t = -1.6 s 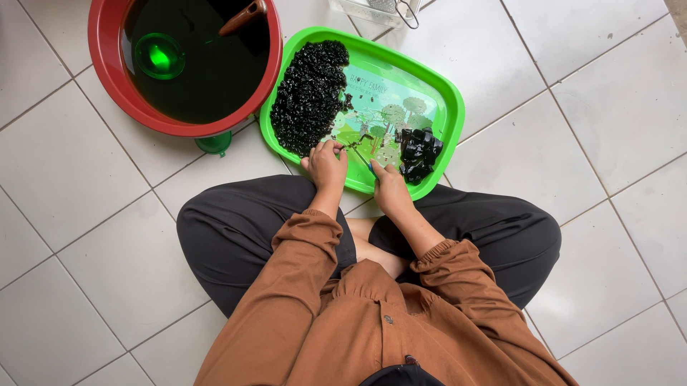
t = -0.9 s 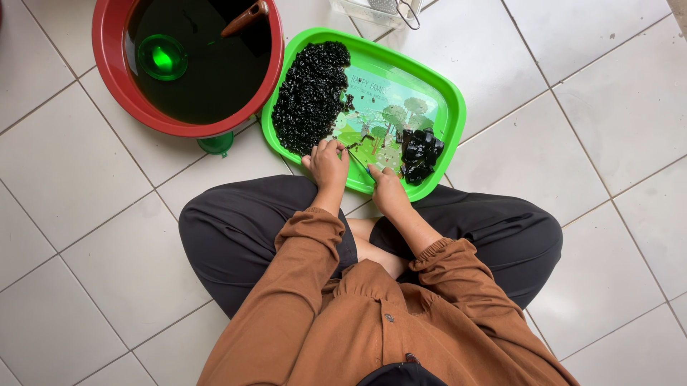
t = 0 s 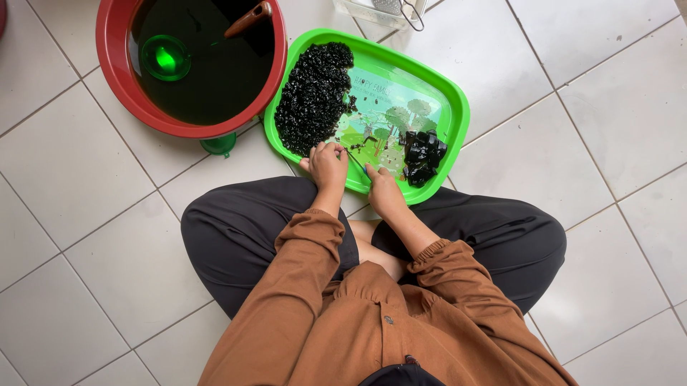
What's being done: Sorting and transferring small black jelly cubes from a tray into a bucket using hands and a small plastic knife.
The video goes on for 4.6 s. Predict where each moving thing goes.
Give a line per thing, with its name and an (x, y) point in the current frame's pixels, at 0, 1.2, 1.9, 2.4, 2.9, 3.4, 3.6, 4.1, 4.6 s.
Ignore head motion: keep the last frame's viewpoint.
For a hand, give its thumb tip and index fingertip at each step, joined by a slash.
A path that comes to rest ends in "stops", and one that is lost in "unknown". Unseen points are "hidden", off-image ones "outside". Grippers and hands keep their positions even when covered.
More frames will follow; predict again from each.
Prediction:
small knife with blue handle: (364, 169) (367, 164) (377, 120) (376, 115) (384, 165) (375, 169) stops
thin black jelly strip: (341, 151) (337, 144) (327, 138) hidden hidden hidden hidden hidden hidden
thin black jelly strip: (370, 138) (370, 138) (370, 138) (370, 138) (364, 144) (358, 147) stops
left hand: (342, 153)/(340, 152) (333, 143)/(335, 136) (328, 141)/(328, 131) (351, 141)/(356, 134) (360, 149)/(360, 146) (358, 151)/(357, 147) stops
right hand: (374, 184)/(368, 165) (376, 177)/(370, 161) (390, 116)/(380, 119) (387, 118)/(380, 114) (390, 183)/(391, 162) (381, 187)/(380, 163) stops

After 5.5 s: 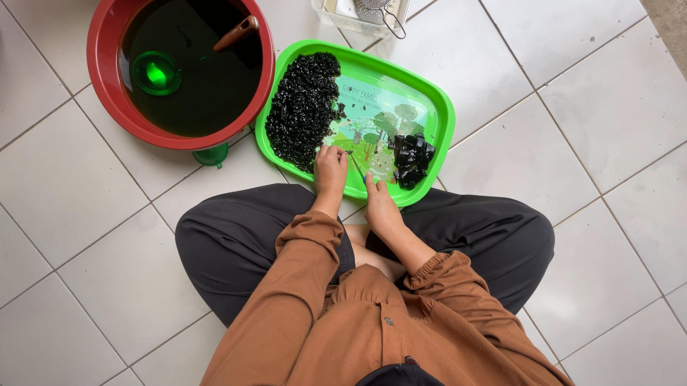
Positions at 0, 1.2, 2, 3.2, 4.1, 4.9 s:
small knife with blue handle: (364, 177) (357, 176) (359, 186) (357, 186) (372, 184) (461, 159)
left hand: (343, 155)/(341, 154) (339, 157)/(338, 156) (339, 159)/(338, 158) (335, 157)/(333, 157) (331, 149)/(333, 145) (387, 157)/(394, 135)
right hand: (375, 203)/(370, 174) (368, 200)/(362, 170) (372, 211)/(367, 183) (371, 209)/(365, 183) (380, 203)/(379, 182) (460, 184)/(466, 163)

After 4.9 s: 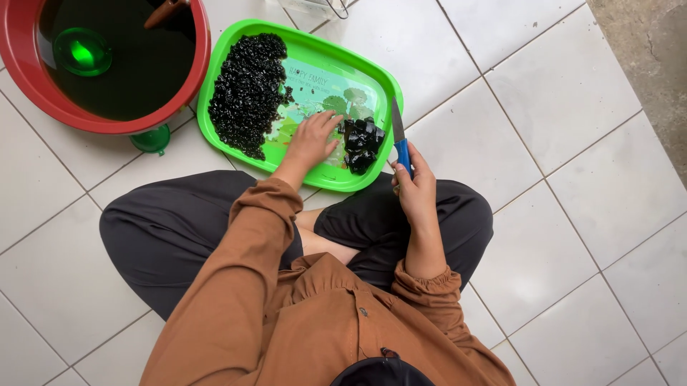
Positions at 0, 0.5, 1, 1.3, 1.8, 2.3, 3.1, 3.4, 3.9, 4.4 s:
small knife with blue handle: (400, 140) (393, 144) (381, 129) (366, 117) (363, 114) (339, 116) (330, 128) (320, 137) (321, 144) (320, 135)
black jelly chunk: (341, 127) (351, 126) (323, 103) (322, 92) (317, 100) (313, 107) (305, 118) stops
left hand: (335, 141)/(341, 119) (341, 128)/(344, 129) (318, 103)/(323, 98) (320, 89)/(324, 84) (308, 111)/(312, 108) (305, 111)/(318, 105) (300, 117)/(295, 120) (300, 116)/(293, 120) (295, 113)/(293, 114) (296, 118)/(298, 117)
right hand: (399, 166)/(406, 145) (393, 170)/(398, 147) (378, 159)/(384, 135) (373, 119)/(361, 116) (360, 127)/(367, 121) (341, 128)/(340, 115) (336, 143)/(333, 128) (327, 152)/(321, 134) (331, 161)/(324, 146) (327, 156)/(322, 133)

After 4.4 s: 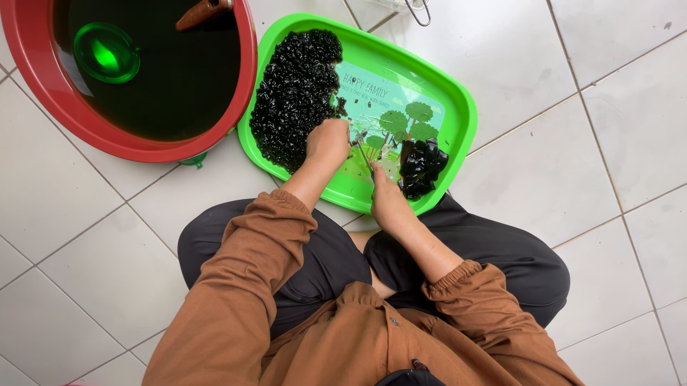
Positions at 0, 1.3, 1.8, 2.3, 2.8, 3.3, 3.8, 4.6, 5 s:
right hand: (377, 196)/(373, 166) (380, 190)/(372, 161) (388, 193)/(382, 170) (385, 187)/(376, 170) (381, 182)/(374, 162) (390, 186)/(383, 169) (370, 188)/(368, 160) (368, 195)/(360, 174) (374, 189)/(366, 166)

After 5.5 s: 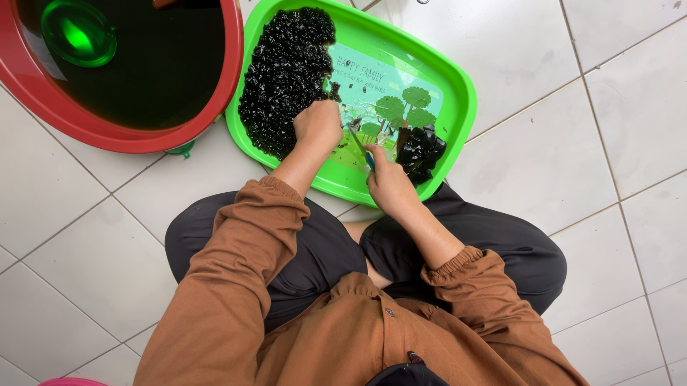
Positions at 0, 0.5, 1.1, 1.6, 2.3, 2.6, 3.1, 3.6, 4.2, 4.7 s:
right hand: (374, 174)/(366, 150) (370, 171)/(365, 145) (380, 176)/(373, 154) (376, 165)/(372, 143) (382, 169)/(375, 148) (369, 170)/(364, 150) (369, 173)/(363, 154) (372, 171)/(367, 153) (379, 169)/(374, 156) (374, 174)/(371, 163)

